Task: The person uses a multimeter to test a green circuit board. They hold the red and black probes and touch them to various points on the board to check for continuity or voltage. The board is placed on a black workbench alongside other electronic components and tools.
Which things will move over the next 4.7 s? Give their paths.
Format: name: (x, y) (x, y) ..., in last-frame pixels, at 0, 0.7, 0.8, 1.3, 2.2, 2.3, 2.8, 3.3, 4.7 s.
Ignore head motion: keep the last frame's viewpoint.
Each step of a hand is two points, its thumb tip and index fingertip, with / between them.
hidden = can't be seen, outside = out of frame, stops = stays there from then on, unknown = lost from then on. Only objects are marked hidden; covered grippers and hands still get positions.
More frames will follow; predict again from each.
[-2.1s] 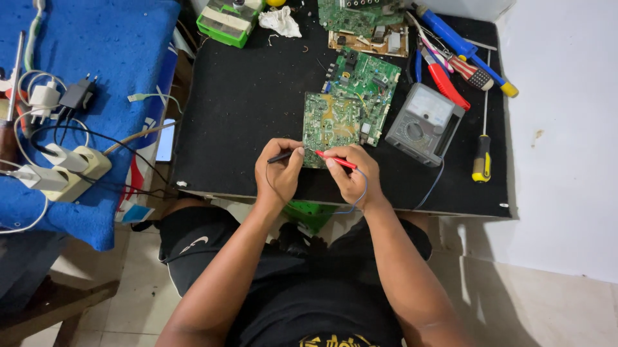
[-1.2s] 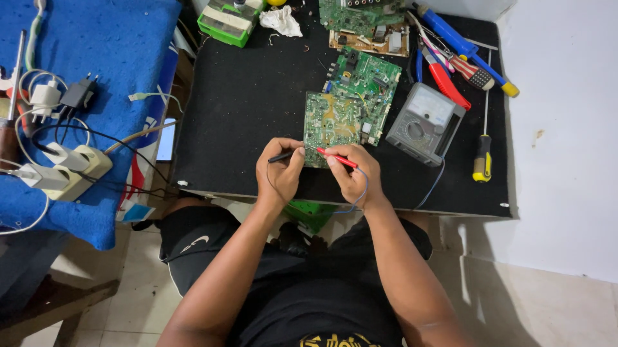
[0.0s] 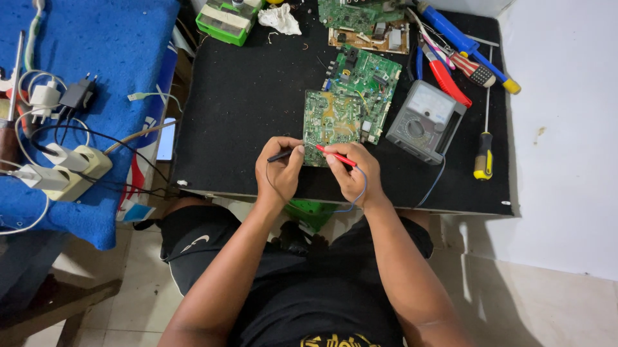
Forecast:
red multimeter probe: (336, 156) (337, 157) (337, 157) (337, 157) (345, 153) (345, 153) (341, 155) (338, 151) (349, 149)
small green circuit board with brown patches: (332, 128) (332, 128) (332, 128) (332, 128) (332, 128) (332, 128) (332, 128) (332, 128) (331, 144)
right hand: (330, 155)/(328, 150) (328, 156)/(326, 151) (328, 156)/(326, 151) (328, 156)/(326, 151) (337, 151)/(337, 147) (337, 151)/(336, 147) (334, 153)/(334, 149) (336, 151)/(331, 145) (346, 148)/(344, 143)

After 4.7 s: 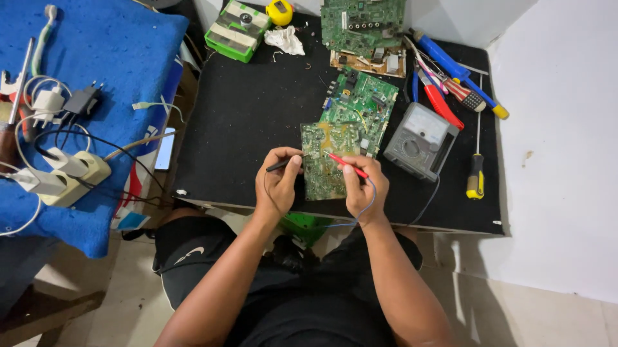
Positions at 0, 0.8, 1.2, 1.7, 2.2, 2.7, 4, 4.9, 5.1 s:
red multimeter probe: (349, 166) (339, 170) (338, 169) stops
right hand: (346, 164)/(344, 160) (336, 171)/(334, 168) (335, 170)/(334, 165) (335, 169)/(334, 165) (335, 169)/(333, 165) (334, 168)/(332, 163) stops

